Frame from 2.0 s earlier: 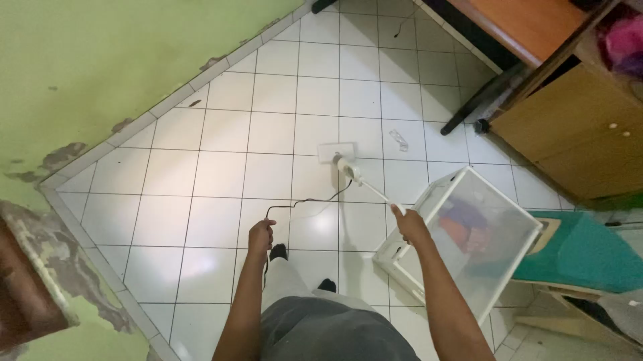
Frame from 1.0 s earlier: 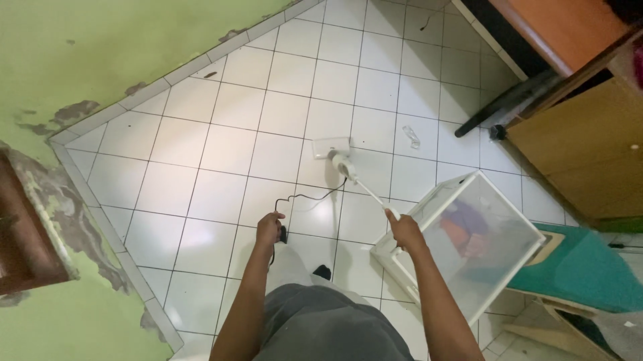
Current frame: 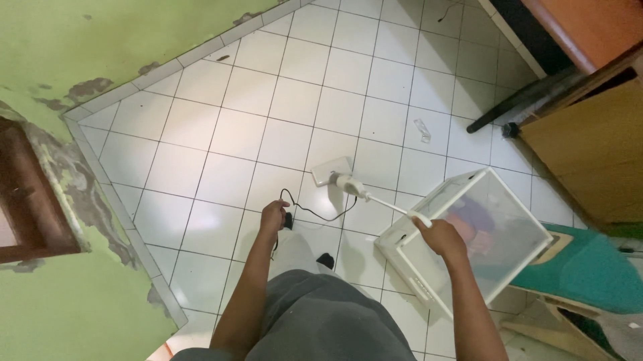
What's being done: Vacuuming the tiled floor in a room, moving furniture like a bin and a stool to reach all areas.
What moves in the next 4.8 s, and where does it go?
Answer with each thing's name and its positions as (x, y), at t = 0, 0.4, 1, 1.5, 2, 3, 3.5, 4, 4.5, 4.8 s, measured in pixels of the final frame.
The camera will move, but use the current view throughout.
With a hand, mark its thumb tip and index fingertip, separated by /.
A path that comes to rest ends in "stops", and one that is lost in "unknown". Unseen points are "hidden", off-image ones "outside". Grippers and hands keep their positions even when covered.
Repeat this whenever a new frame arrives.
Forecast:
white stick vacuum cleaner: (352, 187) (329, 149) (337, 202) (403, 265) (424, 244) (450, 197) (445, 205) (446, 202) (445, 190) (436, 208)
black power cord: (311, 212) (291, 186) (296, 226) (338, 253) (365, 245) (402, 194) (397, 201) (396, 191) (397, 184) (387, 200)
left hand: (280, 200)/(288, 206) (264, 214)/(272, 219) (266, 230)/(273, 237) (302, 246)/(307, 254) (327, 248)/(330, 259) (368, 197)/(372, 206) (379, 185)/(383, 190) (373, 175)/(375, 184) stops
right hand: (414, 219)/(426, 233) (369, 203)/(379, 225) (378, 263)/(379, 271) (424, 303)/(420, 315) (415, 290)/(420, 295) (450, 232)/(453, 241) (467, 244)/(467, 254) (470, 240)/(468, 252) (441, 238)/(440, 247) (464, 256)/(468, 263)

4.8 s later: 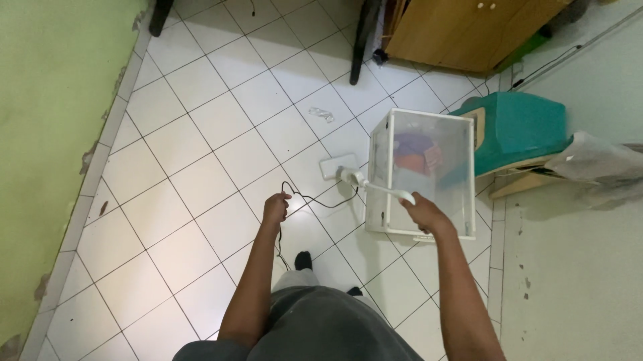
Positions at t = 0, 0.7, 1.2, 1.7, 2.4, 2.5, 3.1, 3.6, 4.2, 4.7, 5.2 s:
white stick vacuum cleaner: (354, 178) (361, 182) (370, 168) (370, 171) (367, 181) (367, 180) (366, 180) (367, 181) (322, 188) (244, 200) (220, 193)
black power cord: (314, 201) (319, 199) (334, 185) (338, 176) (338, 167) (338, 166) (334, 165) (322, 170) (254, 220) (197, 289) (194, 273)
left hand: (283, 192)/(290, 198) (287, 190)/(295, 196) (306, 187)/(311, 189) (314, 188)/(318, 190) (316, 179)/(321, 185) (315, 178)/(320, 184) (311, 180)/(316, 185) (296, 190)/(302, 195) (217, 247)/(228, 246) (181, 333)/(189, 325) (171, 322)/(171, 324)
right hand: (403, 199)/(411, 199) (396, 197)/(403, 191) (411, 176)/(414, 173) (381, 181)/(391, 178) (376, 185)/(369, 178) (377, 185)/(369, 177) (376, 186)/(377, 180) (374, 187)/(387, 187) (332, 189)/(342, 181) (266, 186)/(271, 183) (243, 171)/(247, 169)

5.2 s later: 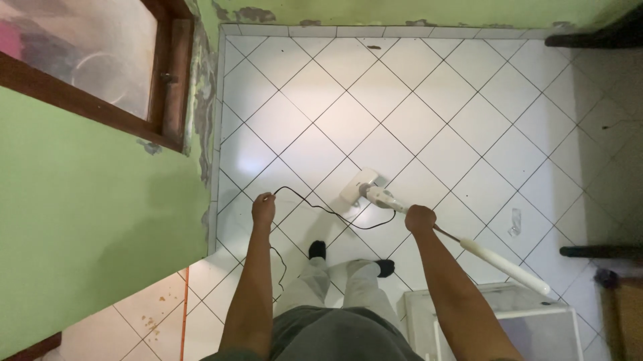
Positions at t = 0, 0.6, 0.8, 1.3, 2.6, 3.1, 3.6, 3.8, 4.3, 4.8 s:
white stick vacuum cleaner: (385, 199) (380, 189) (380, 190) (365, 218) (396, 250) (346, 282) (291, 320) (278, 330) (271, 330) (263, 325)
black power cord: (316, 207) (316, 202) (317, 205) (314, 251) (335, 285) (310, 338) stops
left hand: (274, 195)/(271, 193) (286, 202)/(287, 201) (281, 207)/(282, 206) (286, 217)/(288, 214) (271, 290)/(273, 283) (235, 337)/(239, 327) (232, 344)/(234, 335) (237, 343)/(237, 335) (238, 343)/(239, 336) (227, 335)/(224, 330)
right hand: (411, 217)/(414, 219) (409, 199)/(411, 198) (422, 190)/(423, 189) (434, 190)/(438, 184) (427, 169)/(436, 154) (321, 235)/(303, 211) (246, 285)/(215, 267) (224, 297)/(192, 275) (202, 308)/(166, 284) (197, 299)/(170, 265)

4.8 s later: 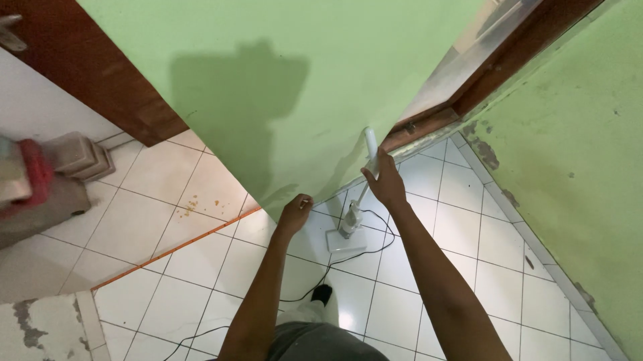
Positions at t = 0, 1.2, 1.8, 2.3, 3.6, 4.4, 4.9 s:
white stick vacuum cleaner: (351, 221) (349, 202) (351, 205) (328, 198) stops
left hand: (312, 202)/(310, 199) (314, 203)/(314, 201) (319, 201)/(318, 198) (348, 208)/(347, 206) outside outside outside
right hand: (362, 170)/(381, 147) (368, 184)/(377, 166) (367, 180)/(385, 156) (406, 244)/(429, 238) outside outside outside

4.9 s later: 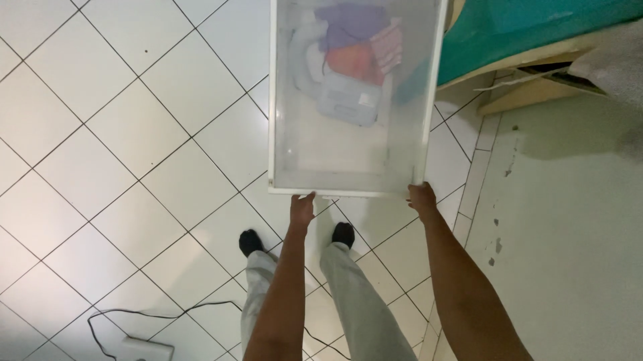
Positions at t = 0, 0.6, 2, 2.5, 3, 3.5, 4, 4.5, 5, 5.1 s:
translucent plastic storage box: (352, 95) (314, 69) (226, 54) (203, 93) (202, 84) (196, 88) (167, 93) (143, 68) (104, 37) (93, 30)
left hand: (316, 197)/(316, 189) (249, 176)/(241, 168) (153, 151)/(156, 138) (171, 162)/(142, 155) (205, 161)/(167, 154) (186, 161)/(149, 142) (209, 195)/(172, 165) (181, 174)/(140, 135) (129, 136)/(85, 93) (117, 128)/(72, 85)
right hand: (408, 183)/(413, 186) (306, 178)/(311, 183) (224, 137)/(219, 124) (236, 134)/(227, 116) (247, 119)/(249, 90) (232, 157)/(245, 118) (220, 186)/(211, 141) (185, 156)/(184, 112) (134, 118)/(133, 72) (123, 110)/(121, 64)

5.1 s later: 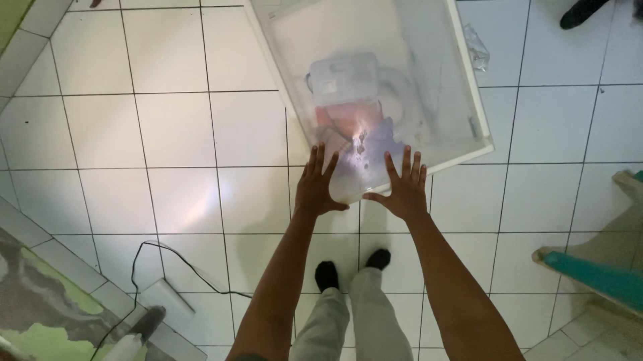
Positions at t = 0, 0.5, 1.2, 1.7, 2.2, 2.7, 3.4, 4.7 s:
translucent plastic storage box: (368, 82) (336, 17) outside outside outside outside outside outside
left hand: (346, 210)/(336, 150) (318, 149)/(303, 86) (293, 73)/outside outside outside outside outside outside
right hand: (364, 198)/(388, 152) (334, 138)/(356, 88) (308, 59)/(331, 1) outside outside outside outside outside

